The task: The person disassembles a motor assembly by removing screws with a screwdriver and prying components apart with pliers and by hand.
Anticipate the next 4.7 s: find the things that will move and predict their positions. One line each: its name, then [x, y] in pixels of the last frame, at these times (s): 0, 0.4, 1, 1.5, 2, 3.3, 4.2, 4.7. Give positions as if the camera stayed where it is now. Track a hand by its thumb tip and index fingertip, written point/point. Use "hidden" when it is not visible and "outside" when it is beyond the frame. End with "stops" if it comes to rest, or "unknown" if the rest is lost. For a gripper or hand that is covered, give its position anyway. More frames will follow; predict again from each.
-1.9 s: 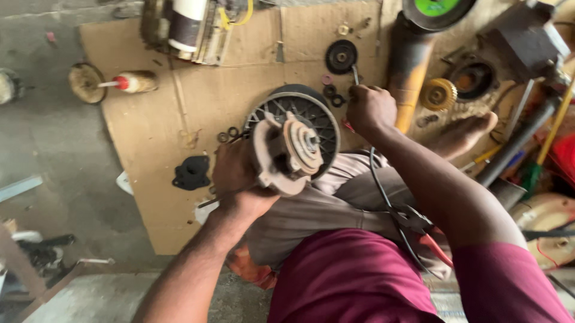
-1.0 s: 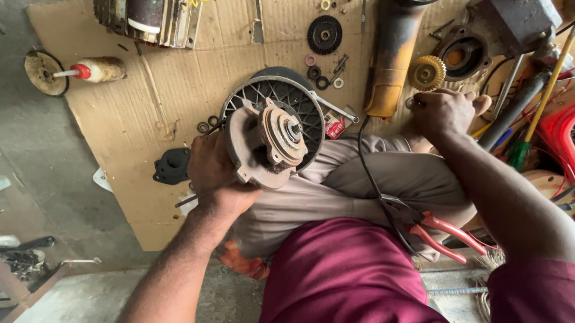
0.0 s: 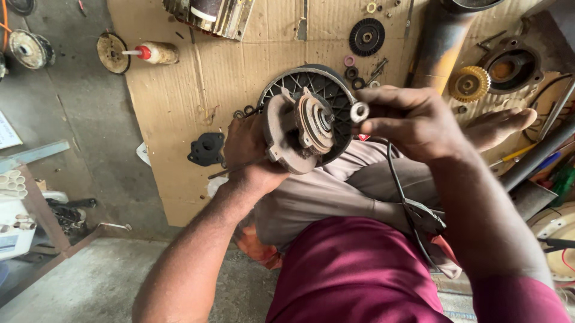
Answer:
small metal seal ring: [359, 111] [329, 119] [329, 120] [328, 120] [327, 118] [320, 120] [317, 121] [321, 122]
left hand: [303, 153]/[281, 121] [303, 153]/[283, 121] [301, 154]/[284, 124] [303, 155]/[284, 123] [301, 154]/[281, 121] [303, 157]/[282, 123] [297, 154]/[287, 118] [303, 163]/[283, 106]
right hand: [371, 124]/[361, 96] [340, 135]/[329, 107] [344, 132]/[331, 102] [339, 131]/[331, 108] [341, 132]/[331, 102] [492, 102]/[500, 101] [525, 110]/[529, 95] outside

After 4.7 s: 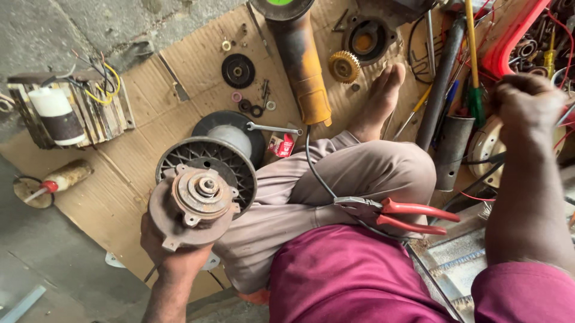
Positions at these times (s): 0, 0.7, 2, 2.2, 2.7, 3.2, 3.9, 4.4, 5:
motor rotor assembly with end cover and pump bracket: [199, 196] [193, 198] [212, 166] [197, 181] [207, 183] [207, 187] [207, 183] stops
small metal seal ring: [207, 186] [195, 188] [220, 157] [206, 168] [219, 168] [220, 174] [218, 168] [220, 171] [215, 169]
small yellow screwdriver: [549, 56] [549, 56] hidden hidden [255, 191] [255, 201] [241, 197] [241, 202] [270, 151]
left hand: [225, 217]/[173, 185] [221, 217]/[164, 187] [232, 194]/[176, 167] [221, 198]/[181, 168] [215, 196]/[186, 183] [219, 198]/[179, 182] [229, 200]/[180, 187] [218, 200]/[173, 188] [214, 198]/[173, 188]
right hand: [502, 83]/[505, 76] [471, 82]/[475, 74] unknown

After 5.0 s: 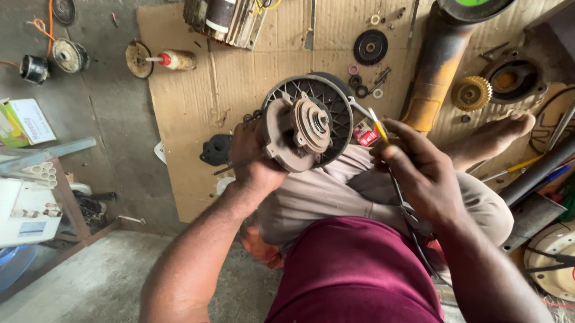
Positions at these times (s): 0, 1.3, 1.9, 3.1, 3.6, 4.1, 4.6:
small yellow screwdriver: [381, 131] [363, 115] [364, 119] [442, 137] [442, 137] [442, 137] hidden
brass toothed impeller: [471, 93] [471, 93] [471, 93] [500, 94] [528, 128] [517, 152] [469, 150]
left hand: [300, 144]/[281, 115] [302, 148]/[283, 122] [311, 150]/[289, 104] [306, 147]/[291, 112] [307, 149]/[293, 120] [307, 155]/[292, 120] [306, 154]/[289, 124]
right hand: [385, 154]/[380, 137] [332, 130]/[325, 113] [330, 133]/[322, 113] [512, 108]/[532, 89] outside/[539, 87] outside/[516, 117] [515, 155]/[476, 104]

